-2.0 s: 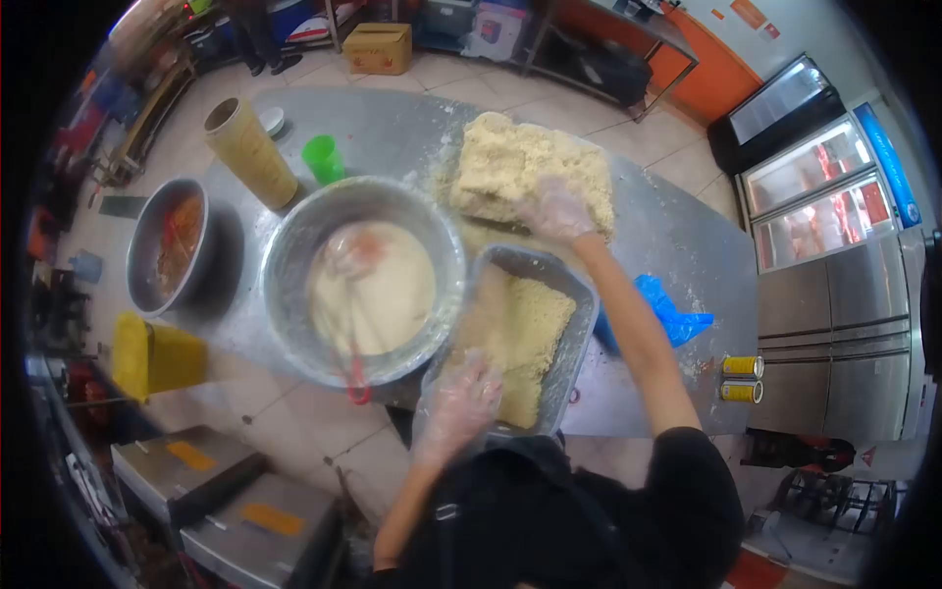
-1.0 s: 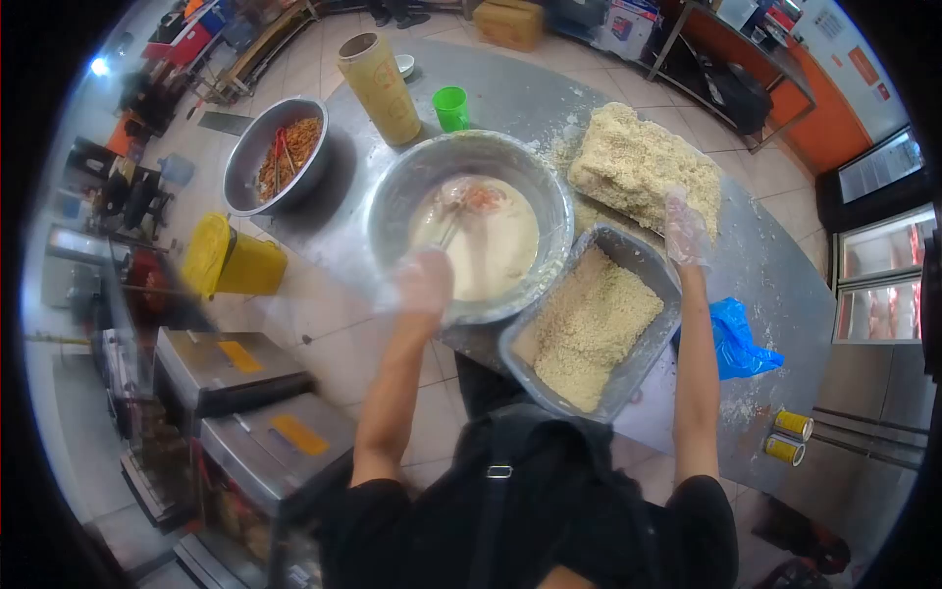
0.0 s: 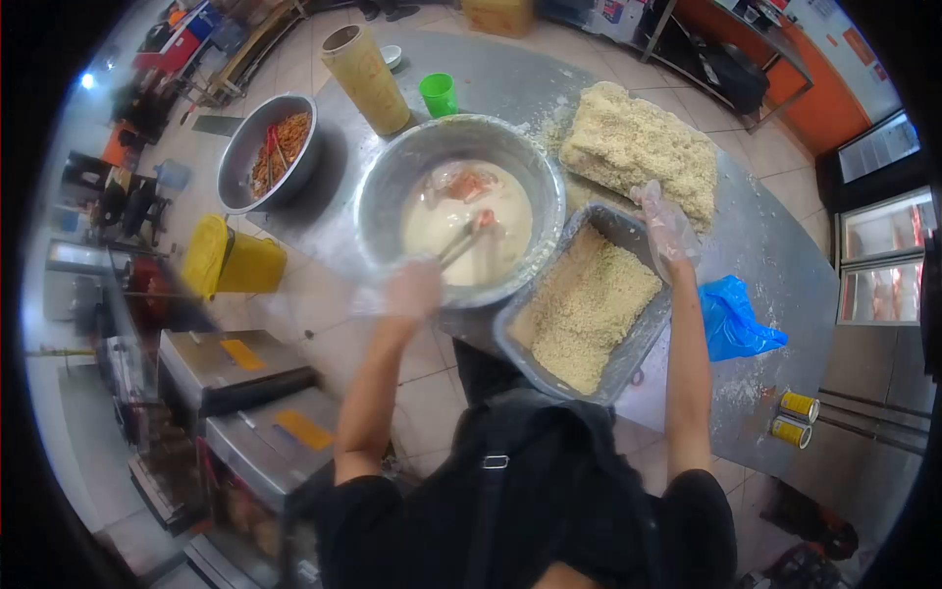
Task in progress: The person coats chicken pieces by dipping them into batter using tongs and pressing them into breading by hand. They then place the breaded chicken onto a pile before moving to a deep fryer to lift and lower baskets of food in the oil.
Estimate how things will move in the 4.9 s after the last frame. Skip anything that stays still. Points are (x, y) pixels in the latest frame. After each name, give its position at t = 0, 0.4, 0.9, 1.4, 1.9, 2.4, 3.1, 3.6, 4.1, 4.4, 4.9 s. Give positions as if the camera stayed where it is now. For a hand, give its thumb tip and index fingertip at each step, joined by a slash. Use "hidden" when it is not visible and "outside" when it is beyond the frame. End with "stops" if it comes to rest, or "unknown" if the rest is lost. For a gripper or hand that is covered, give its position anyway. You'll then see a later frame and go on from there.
metal tongs with red handle: (455, 247) (394, 238) (409, 238) (401, 234) (373, 244) (414, 258) (428, 261) (433, 261) (434, 270) (430, 273) (449, 252)
coated chicken piece: (486, 221) (439, 221) (445, 220) (445, 198) (435, 226) (435, 226) (435, 226) (435, 226) (435, 226) (435, 226) (466, 231)
left hand: (431, 273)/(425, 267) (385, 262)/(364, 277) (393, 250)/(387, 271) (377, 260)/(378, 275) (358, 265)/(345, 290) (399, 279)/(390, 286) (413, 282)/(408, 285) (416, 288)/(410, 294) (418, 300)/(399, 291) (415, 288)/(398, 286) (438, 276)/(427, 270)
right hand: (640, 191)/(646, 188) (641, 190)/(629, 187) (640, 196)/(630, 191) (634, 198)/(633, 190) (629, 209)/(630, 192) stops

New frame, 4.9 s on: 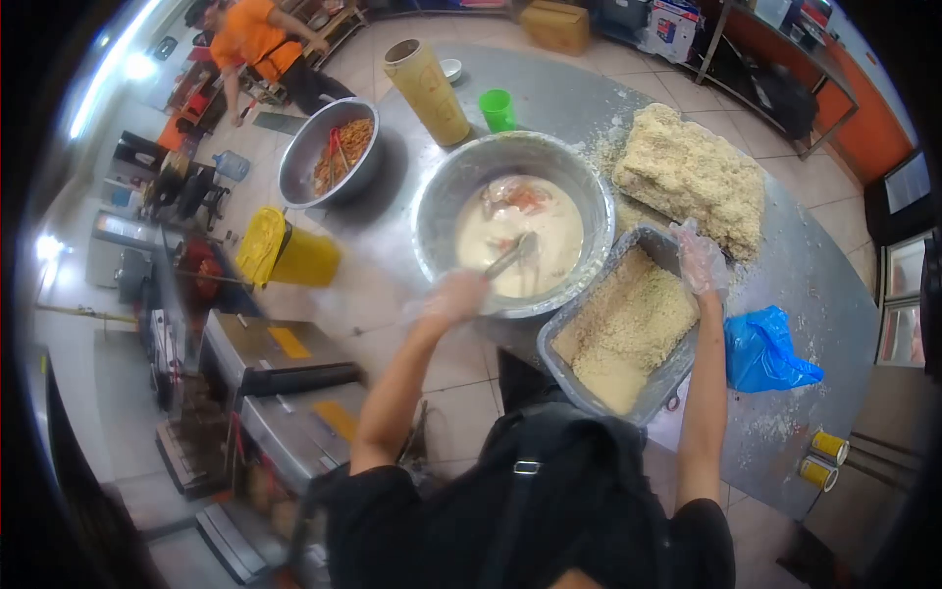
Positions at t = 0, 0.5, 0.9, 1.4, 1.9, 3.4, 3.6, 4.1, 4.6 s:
metal tongs with red handle: (500, 264) (475, 256) (485, 257) (517, 289) (550, 327) (506, 270) stops
coated chicken piece: (518, 244) (508, 237) (524, 241) (581, 257) (631, 331) hidden hidden hidden hidden
left hand: (488, 286)/(478, 280) (460, 280)/(449, 275) (463, 266)/(453, 274) (462, 317)/(463, 312) (512, 342)/(497, 330) (607, 344)/(595, 322) (609, 354)/(607, 332) (606, 352)/(605, 330) (609, 366)/(611, 347)
right hand: (681, 234)/(684, 224) (681, 243)/(677, 229) (685, 233)/(685, 221) (729, 256)/(731, 233) (672, 271)/(674, 286) (627, 278)/(638, 273) (630, 283)/(637, 286) (611, 270)/(629, 274) (639, 349)/(655, 316)

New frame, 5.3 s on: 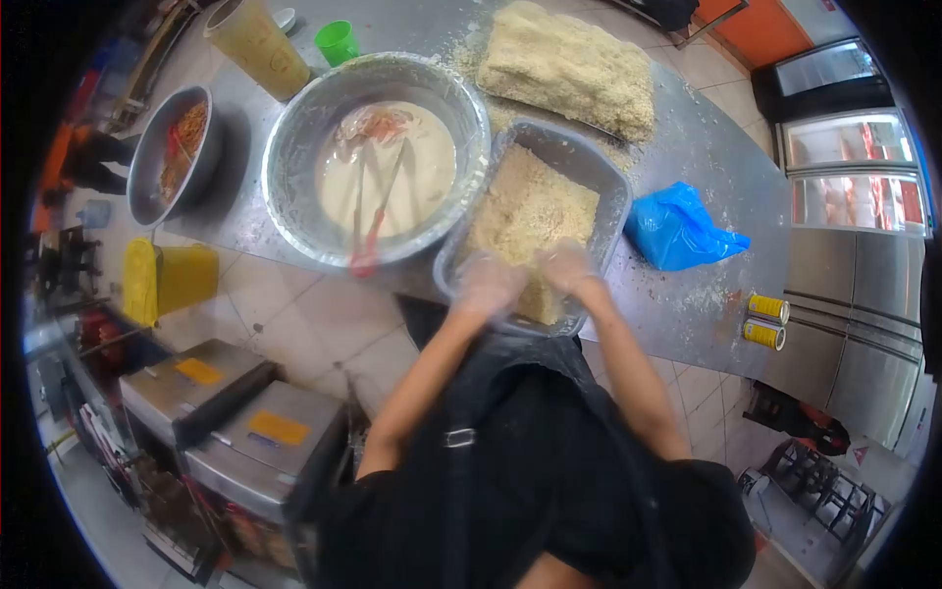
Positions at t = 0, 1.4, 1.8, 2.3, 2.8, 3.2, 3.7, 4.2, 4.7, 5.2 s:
coated chicken piece: hidden (535, 211) (536, 176) (548, 52) hidden hidden hidden hidden hidden hidden
left hand: (510, 269)/(491, 266) (519, 262)/(508, 269) (513, 265)/(506, 246) (526, 279)/(510, 264) (488, 259)/(446, 203) (476, 280)/(466, 265) (274, 446)/(270, 419) (235, 554)/(228, 546) (240, 504)/(238, 497) (234, 540)/(233, 535)
right hand: (537, 247)/(554, 254) (532, 227)/(535, 185) (535, 188)/(533, 145) (548, 60)/(558, 52) (537, 77)/(532, 57) (481, 138)/(491, 103) (390, 205)/(392, 174) (183, 423)/(194, 418) (187, 425)/(197, 420) (205, 488)/(203, 480)

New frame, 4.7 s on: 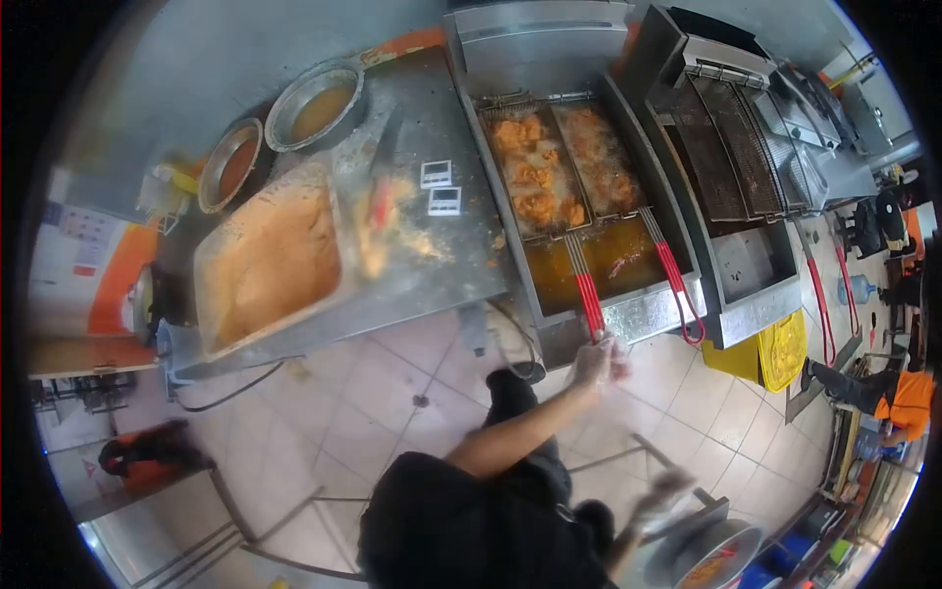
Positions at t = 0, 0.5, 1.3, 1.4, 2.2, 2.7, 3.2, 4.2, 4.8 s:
wire fryer basket with red handle: (533, 172) (541, 162) (558, 171) (564, 173) (562, 175) (572, 175) (562, 175) (558, 176) (545, 176)
wire fryer basket with red handle: (599, 159) (606, 158) (623, 160) (645, 167) (664, 183) (664, 183) (664, 183) (664, 183) (636, 168)
left hand: (613, 323)/(618, 343) (621, 305)/(622, 317) (631, 289)/(636, 305) (631, 278)/(635, 301) (643, 346)/(628, 347) (657, 335)/(657, 361) (623, 341)/(612, 333) (638, 326)/(638, 338) (601, 312)/(592, 315)
right hand: (673, 480)/(664, 469) (676, 325)/(678, 322) (680, 344)/(678, 334) (701, 345)/(698, 335) (600, 313)/(601, 316) (604, 298)/(607, 305) (602, 303)/(598, 304) (590, 279)/(588, 283) (675, 311)/(682, 308)

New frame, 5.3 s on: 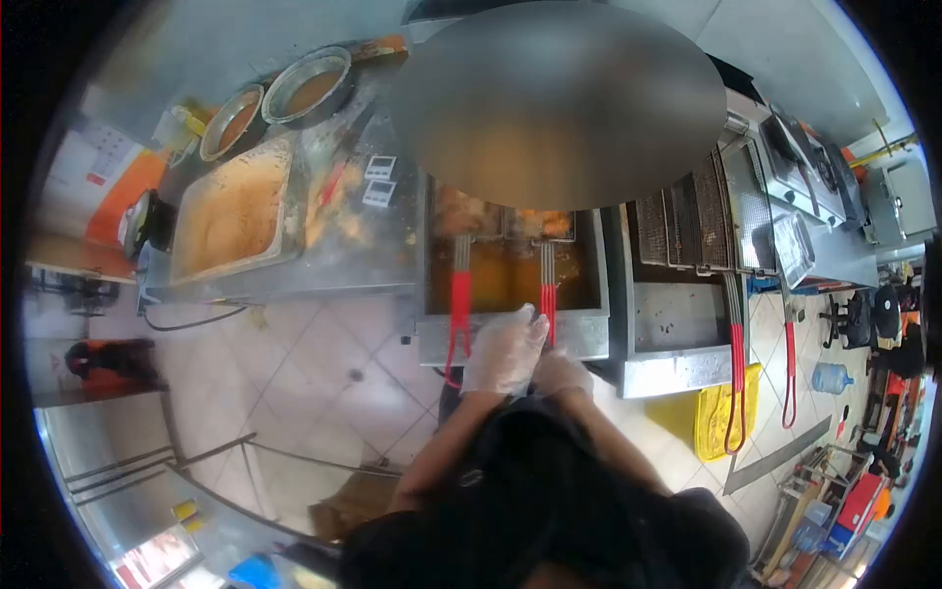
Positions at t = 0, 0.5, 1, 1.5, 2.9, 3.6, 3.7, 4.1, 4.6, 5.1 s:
wire fryer basket with red handle: (542, 221) (555, 205) (598, 212) (599, 206) (565, 272) (551, 253) (539, 248) (519, 261) (519, 261) hidden
left hand: (544, 320)/(533, 314) (567, 323)/(567, 335) (554, 326)/(563, 338) (542, 360)/(546, 376) (559, 391)/(551, 398) (559, 340)/(557, 360) (551, 326)/(549, 343) (529, 507)/(535, 483) (549, 472)/(559, 446) outside
right hand: (551, 355)/(557, 352) (560, 356)/(561, 349) (533, 279)/(535, 284) (518, 325)/(514, 320) (530, 347)/(532, 329) (556, 288)/(548, 300) (570, 302)/(570, 304) (570, 458)/(579, 442) outside outside

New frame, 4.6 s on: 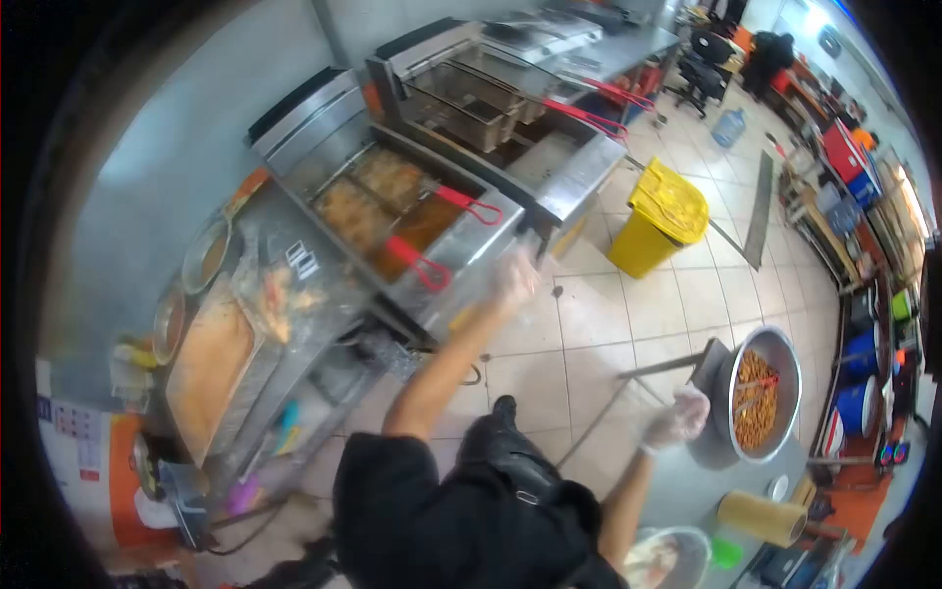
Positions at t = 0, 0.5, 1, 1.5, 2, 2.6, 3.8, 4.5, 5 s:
metal tongs with red handle: hidden outside outside (643, 583) outside (635, 586) outside (620, 582) (620, 582)
coated chicken piece: hidden hidden hidden hidden outside (623, 579) outside outside hidden
left hand: (546, 260)/(528, 238) (646, 470)/(670, 430) outside (634, 575)/(641, 565) outside (636, 588)/(630, 576) outside outside outside
right hand: (700, 398)/(685, 391) (675, 558)/(685, 547) outside outside outside outside outside outside outside

